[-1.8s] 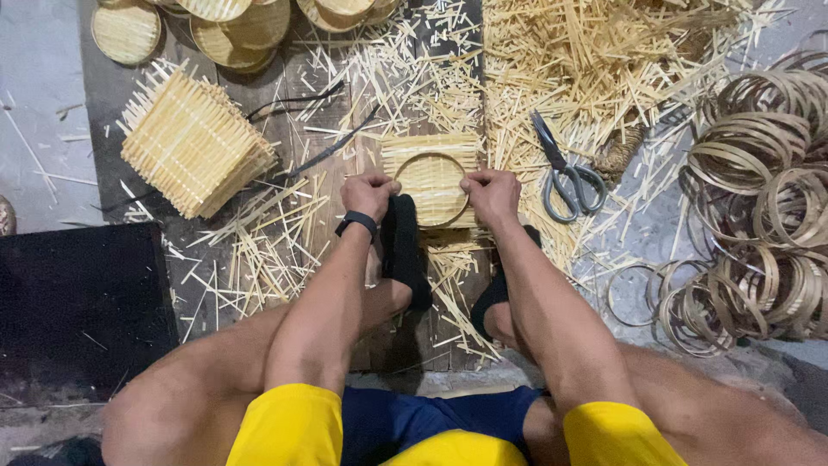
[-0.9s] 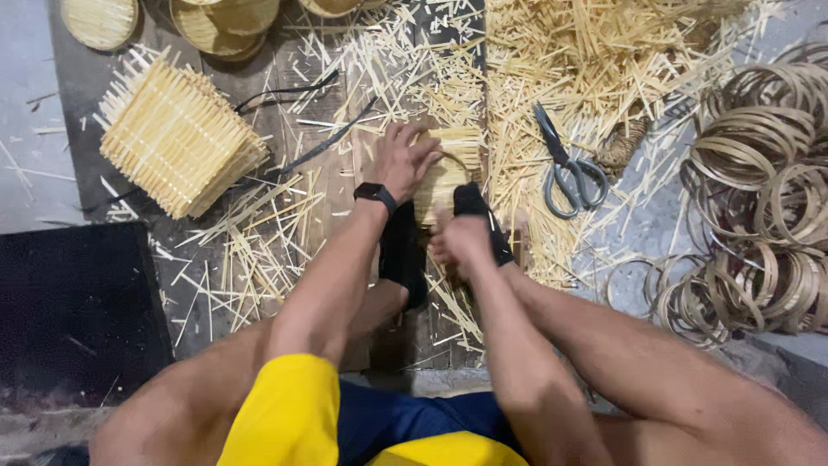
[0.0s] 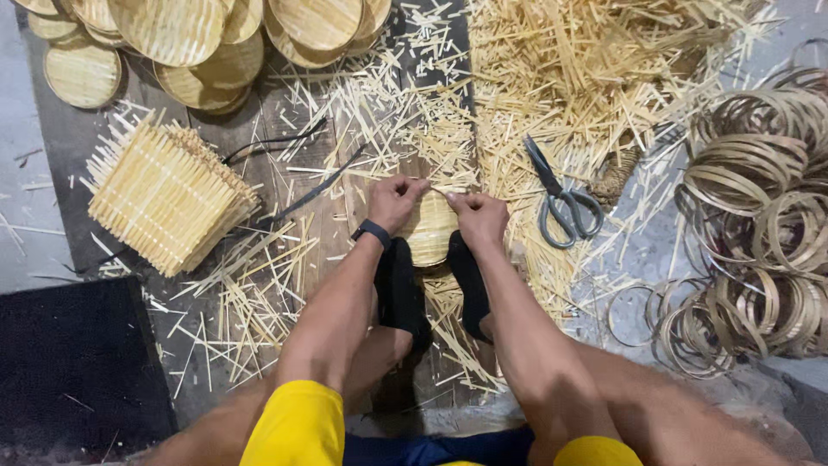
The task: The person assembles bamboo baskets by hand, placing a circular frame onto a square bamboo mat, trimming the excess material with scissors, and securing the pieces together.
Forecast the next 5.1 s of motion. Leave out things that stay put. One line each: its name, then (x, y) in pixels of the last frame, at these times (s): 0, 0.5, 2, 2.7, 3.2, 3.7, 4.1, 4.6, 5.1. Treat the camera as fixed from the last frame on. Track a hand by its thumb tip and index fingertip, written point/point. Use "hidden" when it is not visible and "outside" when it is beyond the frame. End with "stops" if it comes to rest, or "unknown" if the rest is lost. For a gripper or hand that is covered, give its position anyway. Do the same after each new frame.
large metal scissors: (560, 197) (560, 197) (535, 217) (476, 256) (490, 227) (495, 217) (496, 214) (500, 219) (503, 218)
round wooden mold with handle: hidden hidden (435, 210) (432, 213) (443, 217) (444, 222) (446, 226) (441, 228) (434, 226)
left hand: (424, 184)/(418, 189) (394, 192)/(392, 203) (432, 230)/(424, 188) (435, 237)/(419, 197) (462, 236)/(433, 201) (453, 241)/(433, 200) (442, 247)/(444, 208) (439, 256)/(448, 219) (447, 255)/(451, 228)
right hand: (450, 195)/(459, 202) (426, 179)/(434, 181) (540, 247)/(545, 239) (462, 263)/(470, 281) (501, 243)/(521, 228) (508, 232)/(527, 217) (512, 228)/(528, 216) (510, 233)/(531, 222) (512, 228)/(530, 212)

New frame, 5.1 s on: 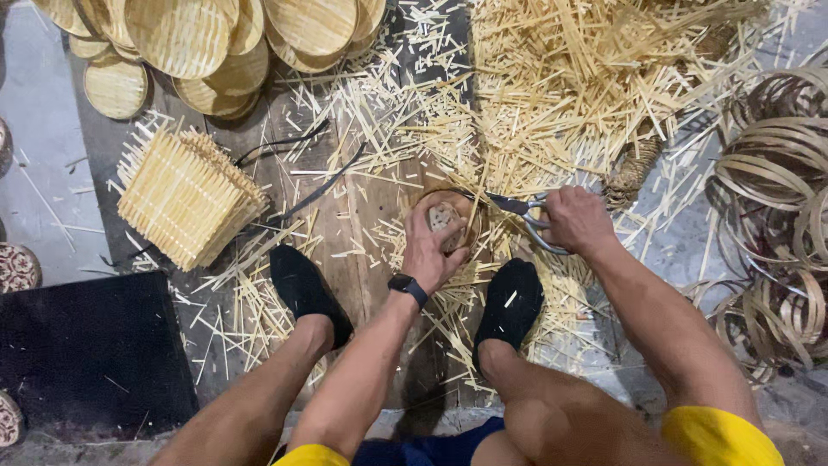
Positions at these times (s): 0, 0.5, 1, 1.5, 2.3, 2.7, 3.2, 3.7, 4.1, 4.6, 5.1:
large metal scissors: (524, 211) (514, 212) (507, 210) (506, 208) (577, 186) stops
round wooden mold with handle: (445, 224) (445, 227) (452, 225) (455, 226) (453, 225) (463, 238) (463, 238) (449, 234) (464, 245) (480, 247) (471, 252)
woven bamboo mat: hidden hidden hidden hidden hidden hidden hidden (450, 271) (444, 228) (416, 240) hidden
bamboo ring frame: hidden hidden hidden hidden hidden (461, 224) (465, 239) (450, 236) (451, 236) (416, 240) hidden
left hand: (462, 252)/(464, 225) (461, 243)/(434, 205) (451, 247)/(441, 203) (434, 248)/(459, 211) (457, 235)/(429, 204) (449, 215)/(446, 205) (445, 211)/(443, 208) (426, 242)/(433, 239) (438, 238)/(435, 233) (396, 203)/(397, 213) (378, 173)/(349, 130)
right hand: (535, 221)/(556, 203) (522, 227)/(552, 208) (517, 226)/(543, 202) (525, 219)/(543, 202) (573, 213)/(613, 191) (485, 220)/(490, 212) (493, 220)/(494, 222) (482, 239)/(486, 243) (475, 235)/(475, 239) (485, 247)/(481, 244) (476, 254)/(472, 246)

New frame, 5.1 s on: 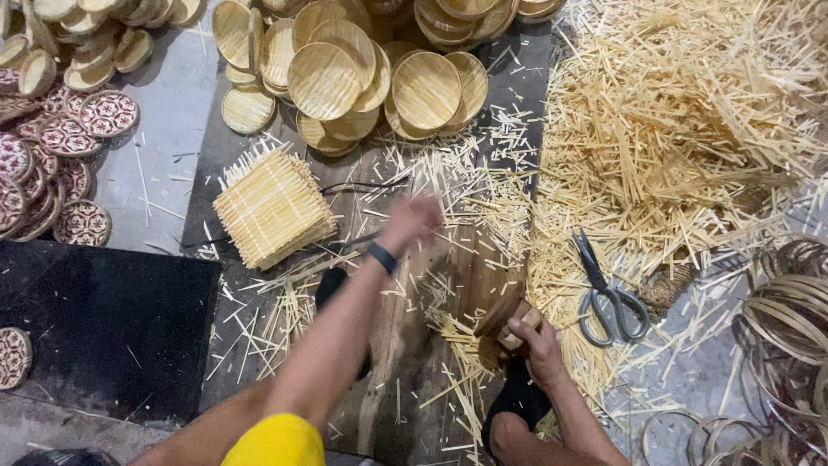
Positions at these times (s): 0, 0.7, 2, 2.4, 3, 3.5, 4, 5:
round wooden mold with handle: (510, 320) (478, 287) hidden hidden hidden hidden hidden hidden
woven bamboo mat: (272, 205) (273, 197) (480, 284) (491, 291) stops
bamboo ring frame: hidden hidden hidden hidden hidden (538, 338) (549, 454) (504, 332)
left hand: (447, 229)/(433, 188) (335, 220)/(308, 187) (443, 284)/(437, 277) (413, 267)/(398, 258) (486, 267)/(485, 254) (510, 281)/(517, 285) (523, 285)/(528, 350) (493, 263)/(480, 284)
right hand: (514, 322)/(509, 316) (507, 304)/(500, 308) (502, 298)/(514, 294) (653, 408)/(686, 419) (638, 381)/(639, 368) (702, 325)/(731, 307) (532, 380)/(540, 377) (566, 290)/(551, 317)

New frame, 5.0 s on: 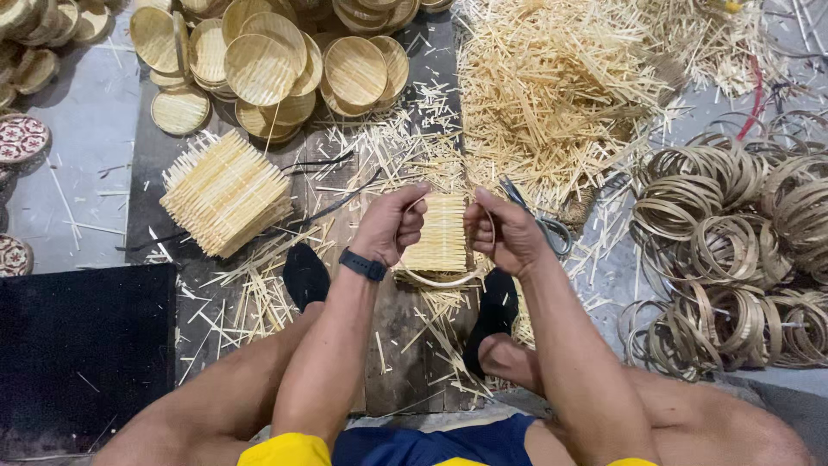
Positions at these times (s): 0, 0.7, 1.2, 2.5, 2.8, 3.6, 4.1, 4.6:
woven bamboo mat: (437, 234) (437, 234) (437, 234) (437, 234) (437, 234) (423, 230) (420, 238) (423, 218)
bamboo ring frame: (445, 241) (435, 235) (416, 236) (418, 244) (418, 247) (418, 236) (419, 244) (419, 221)
left hand: (423, 186)/(417, 206) (402, 194)/(398, 213) (386, 234)/(382, 229) (389, 233)/(380, 240) (391, 234)/(383, 238) (414, 205)/(415, 205) (412, 211)/(409, 216) (416, 210)/(415, 202)
right hand: (483, 192)/(477, 217) (474, 191)/(479, 219) (446, 229)/(451, 224) (446, 237)/(451, 235) (449, 235)/(454, 235) (444, 234)/(447, 246) (437, 219)/(446, 232) (606, 170)/(624, 168)

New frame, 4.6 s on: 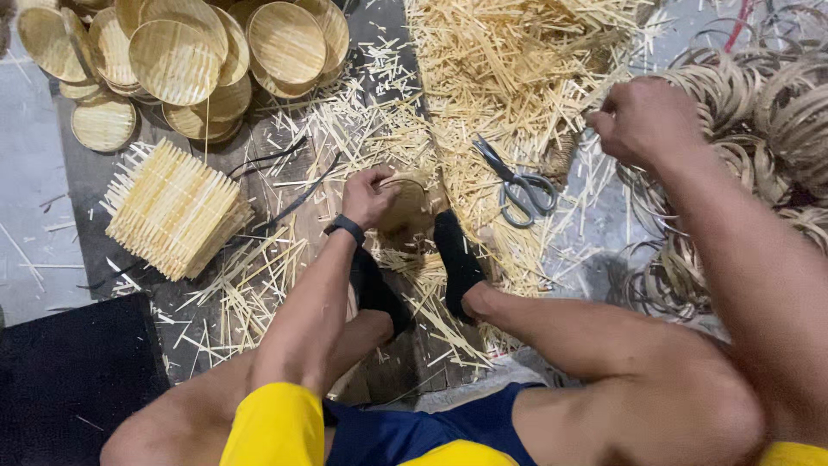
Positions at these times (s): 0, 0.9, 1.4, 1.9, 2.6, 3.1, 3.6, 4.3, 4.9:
large metal scissors: (514, 183) (498, 209) (456, 211) (460, 211) (465, 204) (478, 215) (502, 206) (498, 214) (497, 219)
round wooden mold with handle: (408, 223) (396, 212) (402, 206) (403, 208) (412, 212) (413, 210) (410, 202) stops
left hand: (394, 192)/(393, 184) (413, 236)/(384, 191) (420, 219)/(387, 195) (421, 219)/(391, 192) (429, 224)/(395, 196) (431, 224)/(396, 197) (463, 195)/(437, 180) (454, 181)/(461, 191) (431, 199)/(389, 186)
right hand: (590, 122)/(610, 117) (502, 242)/(508, 236) (464, 227)/(482, 211) (471, 220)/(486, 208) (475, 220)/(489, 200) (482, 228)/(499, 221) (506, 226)/(485, 237) (505, 244)/(475, 248) (496, 236)/(514, 222)

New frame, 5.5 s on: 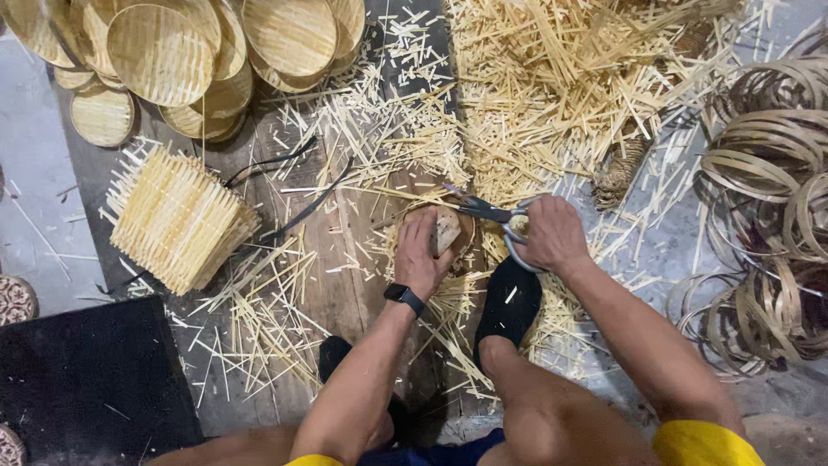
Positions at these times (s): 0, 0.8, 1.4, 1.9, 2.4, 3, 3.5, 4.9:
large metal scissors: (503, 219) (497, 218) (507, 217) (504, 217) (494, 216) (516, 207) (552, 197) (552, 197)
left hand: (449, 250)/(431, 208) (461, 255)/(452, 218) (450, 248)/(422, 206) (438, 252)/(439, 212) (458, 254)/(460, 222) (454, 260)/(460, 231) (434, 219)/(428, 210) (418, 247)/(418, 239)
right hand: (512, 234)/(540, 215) (514, 232)/(539, 215) (527, 222)/(541, 210) (518, 229)/(535, 211) (507, 232)/(531, 209) (525, 221)/(545, 214) (482, 224)/(491, 213) (476, 229)/(481, 231)

